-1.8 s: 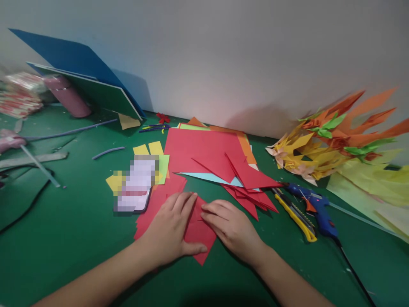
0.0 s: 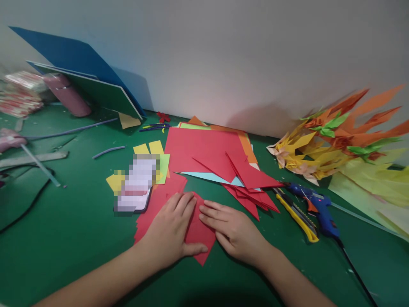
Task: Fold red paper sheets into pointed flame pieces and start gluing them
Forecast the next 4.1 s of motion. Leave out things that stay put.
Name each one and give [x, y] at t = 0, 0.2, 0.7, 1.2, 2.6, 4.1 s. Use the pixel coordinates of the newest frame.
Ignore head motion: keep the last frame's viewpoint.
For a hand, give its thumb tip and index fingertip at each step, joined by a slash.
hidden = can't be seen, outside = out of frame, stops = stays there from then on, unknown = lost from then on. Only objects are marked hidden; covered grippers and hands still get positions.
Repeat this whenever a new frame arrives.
left hand: [210, 248]/[199, 202] [211, 249]/[200, 204] [208, 250]/[199, 203] [208, 249]/[200, 202] [200, 217]/[188, 191] [191, 209]/[196, 198]
right hand: [215, 226]/[196, 219] [215, 226]/[195, 219] [215, 225]/[197, 219] [213, 217]/[200, 216] [206, 223]/[199, 217] [205, 226]/[196, 222]

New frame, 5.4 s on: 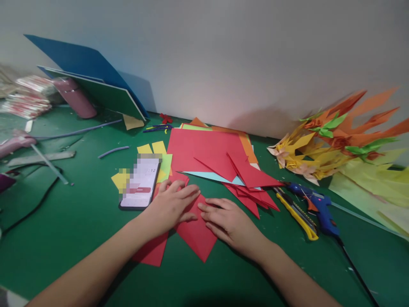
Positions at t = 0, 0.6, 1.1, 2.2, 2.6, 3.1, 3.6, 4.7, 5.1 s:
left hand: [196, 215]/[199, 195] [194, 204]/[198, 194] [184, 192]/[184, 182] [199, 217]/[197, 217] [199, 219]/[199, 223] [201, 217]/[199, 227] [199, 217]/[204, 228] [189, 208]/[198, 214] [193, 205]/[197, 213]

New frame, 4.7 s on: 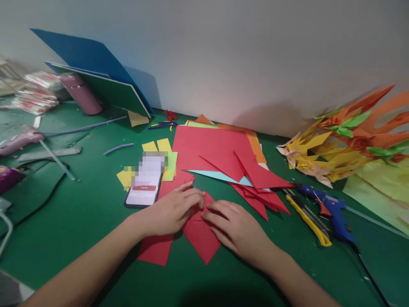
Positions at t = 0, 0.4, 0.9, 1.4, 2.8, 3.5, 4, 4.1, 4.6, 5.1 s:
folded red paper: [203, 229] [202, 228] [201, 228] [201, 228] [207, 228] [212, 229] stops
left hand: [194, 207]/[204, 213] [199, 204]/[202, 212] [197, 204]/[202, 201] [188, 205]/[197, 206] [198, 212]/[211, 213] [210, 216]/[213, 205] [206, 216]/[211, 209] stops
right hand: [211, 223]/[201, 217] [213, 224]/[200, 218] [213, 223]/[200, 218] [214, 223]/[200, 218] [214, 213]/[209, 202] [228, 197]/[221, 195] [224, 206]/[215, 207] stops

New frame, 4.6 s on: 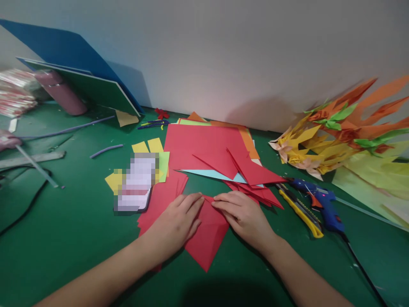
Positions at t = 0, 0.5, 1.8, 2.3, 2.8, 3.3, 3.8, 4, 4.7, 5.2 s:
folded red paper: [206, 231] [208, 232] [208, 231] [208, 231] [208, 230] [207, 231] [206, 232] [206, 231] [201, 229] [197, 229]
left hand: [202, 216]/[206, 203] [199, 217]/[205, 206] [197, 219]/[211, 204] [195, 219]/[211, 204] [196, 218]/[205, 206] [197, 217]/[204, 204] [197, 217]/[205, 211] [196, 218]/[205, 210] [196, 221]/[196, 192] [179, 193]/[179, 189]
right hand: [220, 205]/[208, 205] [220, 205]/[209, 206] [225, 203]/[208, 199] [226, 199]/[220, 198] [216, 203]/[213, 199] [215, 207]/[210, 208] [213, 217]/[204, 218] [212, 218]/[205, 219] [213, 211]/[204, 214] [214, 216]/[196, 213]

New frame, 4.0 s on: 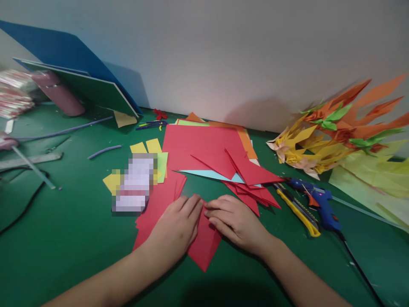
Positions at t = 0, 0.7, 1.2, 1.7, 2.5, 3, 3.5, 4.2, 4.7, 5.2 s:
folded red paper: [204, 232] [199, 230] [196, 229] stops
left hand: [195, 218]/[203, 210] [194, 222]/[194, 193] [178, 194]/[177, 190] [179, 197]/[180, 193] [174, 202]/[180, 208] [177, 201]/[182, 208] [176, 203]/[183, 210] [174, 205]/[182, 211] [174, 204]/[180, 213] [173, 208]/[178, 214]
right hand: [211, 218]/[203, 220] [212, 211]/[202, 215] [212, 217]/[194, 213] stops

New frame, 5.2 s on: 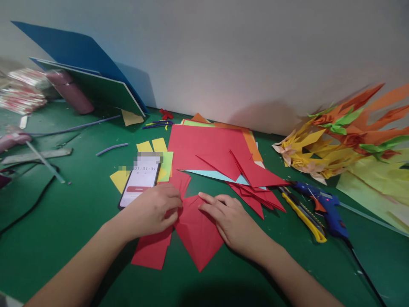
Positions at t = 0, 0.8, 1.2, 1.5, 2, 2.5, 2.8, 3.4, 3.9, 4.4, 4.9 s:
folded red paper: [199, 229] [199, 230] [199, 229] [200, 230] [200, 230] [200, 230] [200, 229] [202, 229] [201, 228] [205, 224] [206, 217]
left hand: [177, 207]/[182, 212] [178, 205]/[179, 211] [187, 202]/[182, 204] [185, 205]/[190, 210] [201, 219]/[199, 217] [197, 211]/[205, 210] [198, 211]/[204, 202] [195, 208]/[203, 197] [192, 207]/[190, 202] [194, 205]/[201, 209] [196, 201]/[198, 200]
right hand: [215, 216]/[197, 210] [216, 215]/[199, 207] [217, 215]/[199, 208] [217, 214]/[202, 207] [216, 212]/[203, 199] [216, 211]/[202, 198] [217, 212]/[203, 203] [217, 212]/[204, 206] [217, 209]/[208, 198] [221, 206]/[212, 192] [218, 207]/[212, 203]

